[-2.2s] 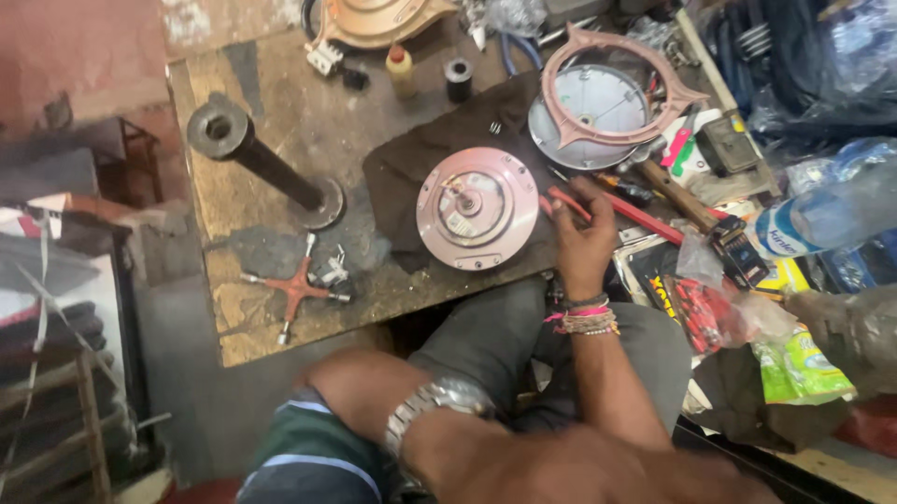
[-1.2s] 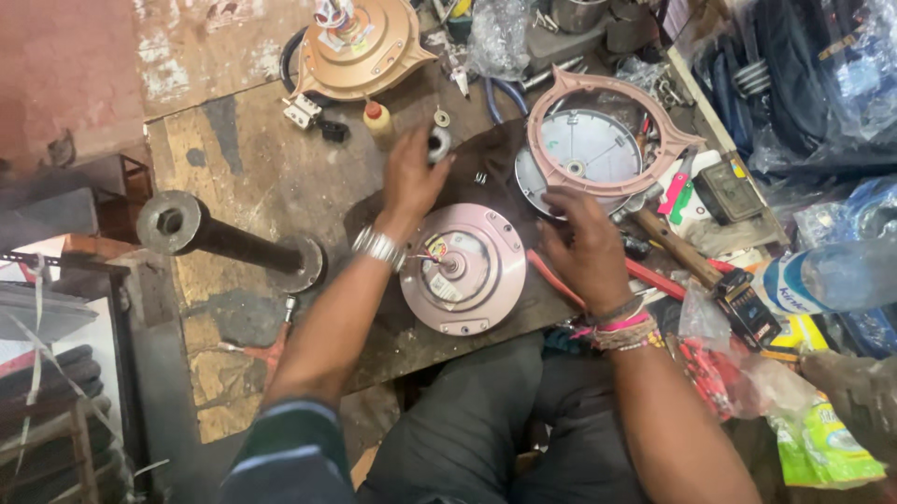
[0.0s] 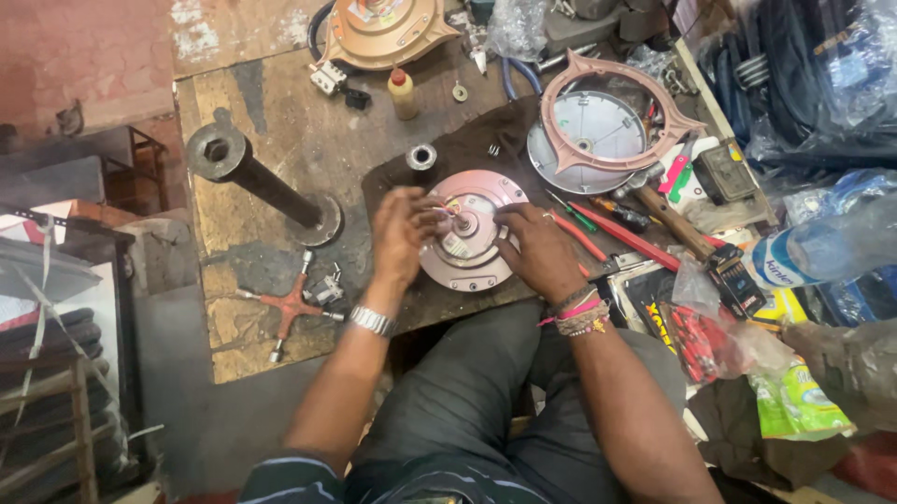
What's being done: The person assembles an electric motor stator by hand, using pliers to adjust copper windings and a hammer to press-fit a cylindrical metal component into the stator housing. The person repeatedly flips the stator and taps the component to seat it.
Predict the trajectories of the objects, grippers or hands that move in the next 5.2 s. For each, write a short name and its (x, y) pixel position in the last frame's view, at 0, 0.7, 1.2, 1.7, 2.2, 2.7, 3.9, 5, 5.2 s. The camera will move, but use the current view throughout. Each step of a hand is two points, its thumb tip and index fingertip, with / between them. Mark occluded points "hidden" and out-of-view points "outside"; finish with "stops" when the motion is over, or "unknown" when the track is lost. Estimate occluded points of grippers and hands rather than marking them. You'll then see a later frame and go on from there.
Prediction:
short hollow metal cylinder: (421, 160) (421, 160) (421, 160) (421, 160) (421, 160) (419, 160) (466, 196) (492, 221) (481, 215)
small red-handled pliers: (575, 234) (575, 234) (558, 217) (566, 197) (577, 217) stops
left hand: (409, 196)/(419, 194) (480, 260)/(469, 197) (479, 262)/(468, 197) (481, 263)/(469, 197) (469, 260)/(468, 198) (434, 170)/(406, 138) (479, 211)/(455, 173) (502, 243)/(491, 197) (491, 239)/(482, 197)
right hand: (496, 244)/(497, 221) (508, 264)/(521, 210) (550, 238)/(574, 226) (556, 216)/(581, 211) (483, 263)/(491, 212) (479, 263)/(488, 212) (478, 260)/(486, 208) (489, 257)/(502, 202) (487, 250)/(491, 204)

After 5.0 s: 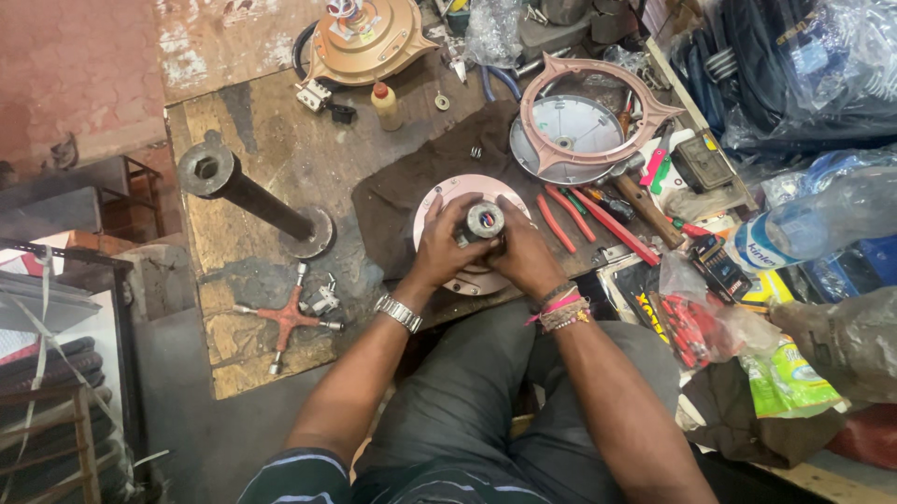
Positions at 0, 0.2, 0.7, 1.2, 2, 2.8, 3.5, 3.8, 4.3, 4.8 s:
short hollow metal cylinder: (482, 223) (471, 217) (466, 216) (464, 214) (472, 213) stops
wooden-handled ball-peen hammer: (646, 209) (646, 209) (646, 209) (646, 209) (646, 209) (646, 209) (649, 194) (645, 196) (670, 207) (540, 249)
left hand: (493, 243)/(480, 199) (482, 240)/(471, 200) (481, 238)/(464, 197) (479, 238)/(461, 193) (483, 238)/(469, 199) (481, 246)/(475, 200) stops
right hand: (481, 258)/(491, 204) (479, 252)/(481, 207) (482, 244)/(481, 211) (481, 242)/(480, 210) (496, 240)/(485, 205) (479, 240)/(485, 197) (648, 201)/(658, 190) (648, 194)/(661, 185) (655, 223)/(686, 209) (550, 283)/(560, 247)

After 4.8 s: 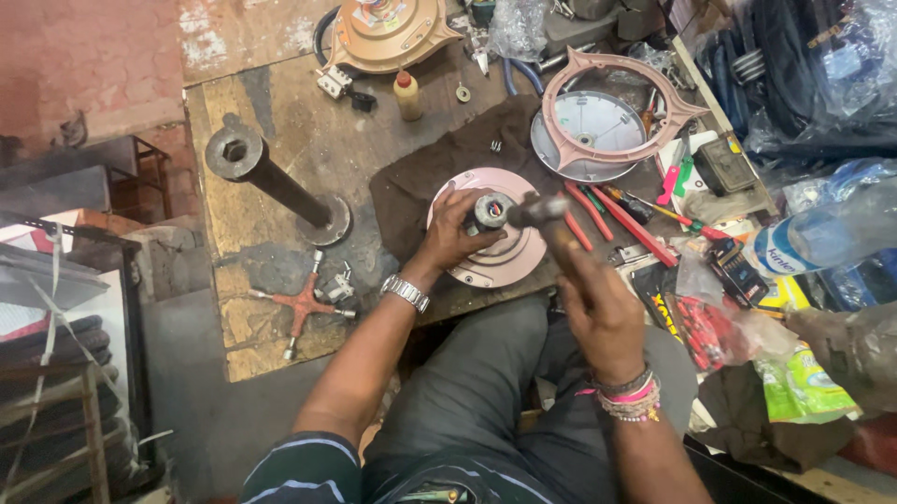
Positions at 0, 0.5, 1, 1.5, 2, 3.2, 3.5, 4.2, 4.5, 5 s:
wooden-handled ball-peen hammer: (559, 244) (549, 251) (562, 244) (547, 249) (538, 259) (574, 258) (554, 250) (509, 234) (536, 214) (514, 218)
right hand: (566, 279)/(578, 243) (562, 286)/(565, 253) (564, 288)/(572, 256) (558, 291)/(564, 257) (551, 293)/(557, 251) (563, 296)/(577, 267) (556, 296)/(566, 263) (523, 262)/(523, 227) (530, 255)/(542, 222) (528, 255)/(531, 219)

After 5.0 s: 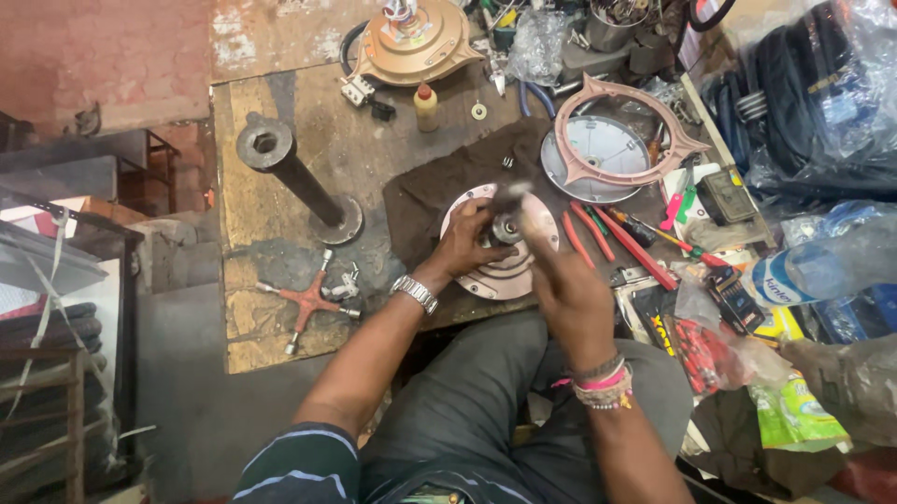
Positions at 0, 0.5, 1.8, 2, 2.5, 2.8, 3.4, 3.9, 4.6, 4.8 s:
wooden-handled ball-peen hammer: (530, 230) (534, 225) (546, 220) (612, 217) (545, 223) (573, 254) (555, 282) (558, 274) (562, 259) (575, 219)
right hand: (537, 267)/(543, 232) (543, 263)/(556, 228) (551, 265)/(566, 229) (570, 265)/(600, 237) (549, 264)/(563, 227) (566, 294)/(587, 260) (559, 324)/(578, 289) (564, 314)/(578, 278) (565, 302)/(578, 260) (576, 277)/(600, 235)

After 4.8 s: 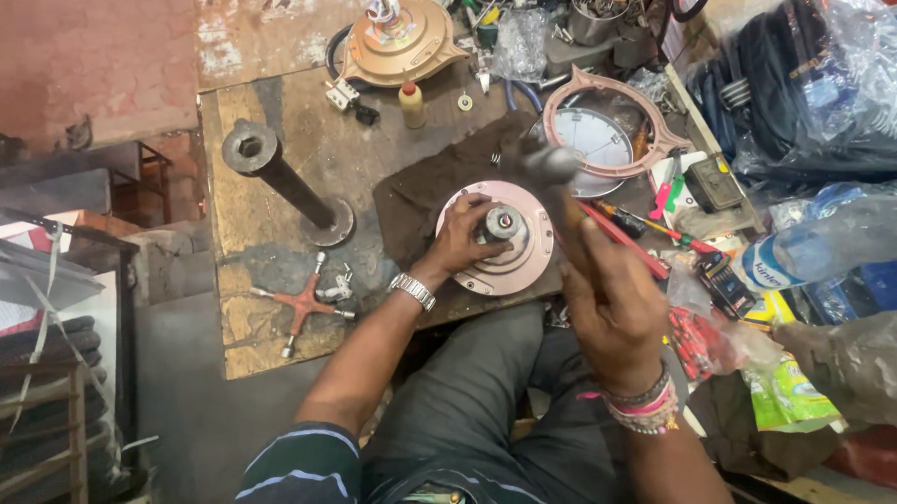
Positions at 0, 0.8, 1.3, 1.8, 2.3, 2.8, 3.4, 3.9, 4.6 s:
short hollow metal cylinder: (500, 224) (498, 228) (501, 227) (498, 221) (493, 221) (489, 223) (436, 143) (386, 197) (393, 195)
wooden-handled ball-peen hammer: (563, 207) (536, 209) (592, 186) (625, 215) (615, 258) (634, 270) stops
left hand: (507, 252)/(498, 207) (505, 255)/(498, 210) (505, 255)/(497, 211) (503, 250)/(495, 205) (500, 248)/(488, 203) (500, 248)/(488, 202) (464, 164)/(437, 128) (407, 209)/(366, 180) (455, 275)/(465, 237)
right hand: (569, 269)/(591, 226) (546, 259)/(556, 218) (580, 257)/(606, 216) (614, 251)/(631, 221) (630, 287)/(622, 256) (540, 257)/(541, 227) (502, 279)/(522, 224) (504, 275)/(522, 223) (527, 234)/(531, 224)

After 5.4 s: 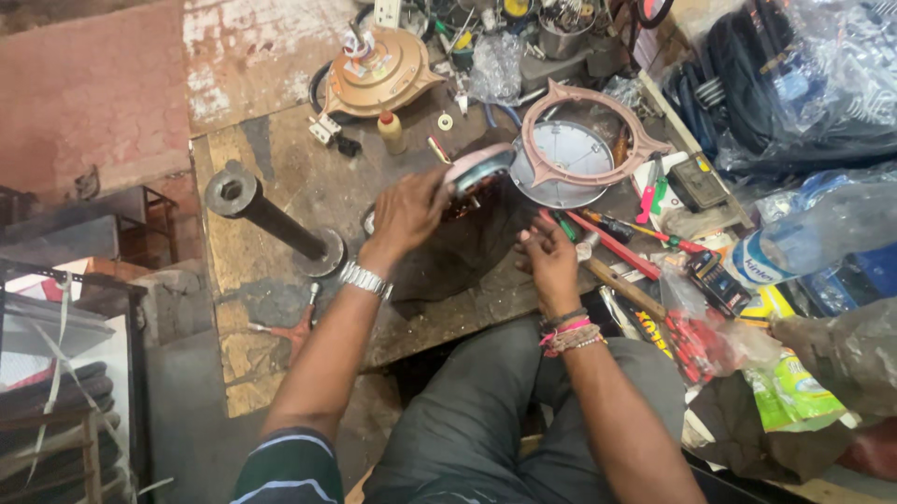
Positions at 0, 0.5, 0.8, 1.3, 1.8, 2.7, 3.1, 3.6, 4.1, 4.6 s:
pink motor housing with copper stator: (469, 179) (467, 195) (484, 228) (484, 238) (482, 243) (474, 202) (475, 243) (471, 245) stops
left hand: (449, 190)/(449, 169) (428, 163)/(425, 169) (420, 203)/(430, 199) (448, 245)/(436, 211) (446, 250)/(432, 220) (476, 222)/(488, 188) (497, 285)/(505, 268) (487, 303)/(497, 287) (465, 265)/(459, 230) (445, 245)/(445, 239)
right hand: (525, 234)/(532, 220) (531, 228)/(534, 215) (528, 243)/(531, 211) (530, 246)/(539, 218) (520, 254)/(540, 215) (554, 231)/(586, 207) (538, 242)/(557, 216) (514, 263)/(520, 243) (510, 269)/(514, 251) (507, 269)/(511, 251)

